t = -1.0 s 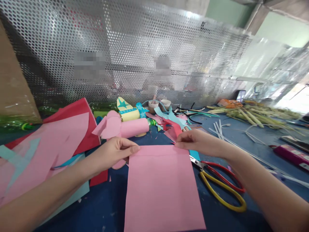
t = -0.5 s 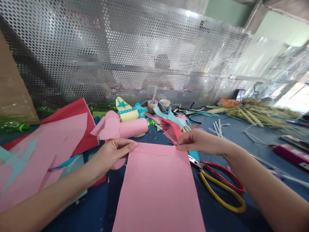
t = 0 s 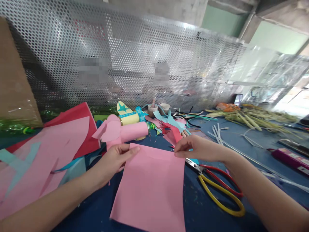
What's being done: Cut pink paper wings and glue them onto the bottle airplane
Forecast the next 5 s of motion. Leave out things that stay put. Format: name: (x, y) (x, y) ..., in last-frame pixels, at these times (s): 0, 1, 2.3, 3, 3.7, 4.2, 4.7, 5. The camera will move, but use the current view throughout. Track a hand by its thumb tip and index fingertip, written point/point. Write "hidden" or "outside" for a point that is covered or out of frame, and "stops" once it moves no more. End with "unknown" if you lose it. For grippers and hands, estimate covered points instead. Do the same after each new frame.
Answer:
pink paper sheet: (152, 187) (152, 134) (138, 146) (151, 155) (151, 154) stops
left hand: (143, 147)/(137, 157) (123, 130)/(140, 140) unknown
right hand: (175, 156)/(176, 159) (177, 132)/(177, 135) (169, 158)/(165, 157) (156, 176)/(155, 178) (165, 165)/(164, 171) (165, 164)/(163, 169) (168, 159)/(167, 165) (171, 155)/(171, 161)

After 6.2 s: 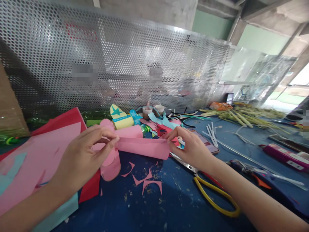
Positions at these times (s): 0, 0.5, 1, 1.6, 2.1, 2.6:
pink paper sheet: (143, 146) (147, 160) (148, 180) (155, 165) (154, 161) (156, 156)
left hand: (116, 140)/(116, 143) (118, 136)/(118, 139) (120, 145)/(121, 148) (133, 152)/(137, 137) (132, 150)/(134, 147) (142, 167)/(140, 164)
right hand: (171, 142)/(172, 144) (170, 155)/(171, 169) (150, 169)/(149, 140) (162, 140)/(159, 140) (165, 136)/(165, 134) (168, 135)/(167, 132)

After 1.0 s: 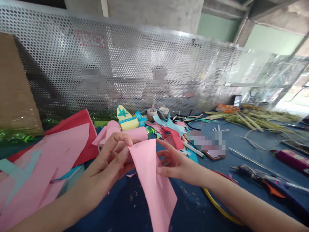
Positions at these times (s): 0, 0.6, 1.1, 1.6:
pink paper sheet: (154, 180) (161, 166) (160, 162) (161, 158)
left hand: (128, 145)/(129, 148) (140, 152)/(143, 138) (139, 150)/(140, 148) (147, 168)/(146, 165)
right hand: (156, 170)/(154, 141) (167, 141)/(164, 141) (171, 138)/(170, 136) (173, 136)/(172, 134)

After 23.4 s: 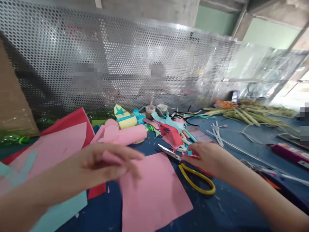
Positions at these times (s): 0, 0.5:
narrow pink paper strip: (121, 173) (149, 179)
left hand: (127, 177)/(134, 176) (151, 169)/(149, 156)
right hand: (181, 157)/(188, 158) (161, 190)/(156, 193)

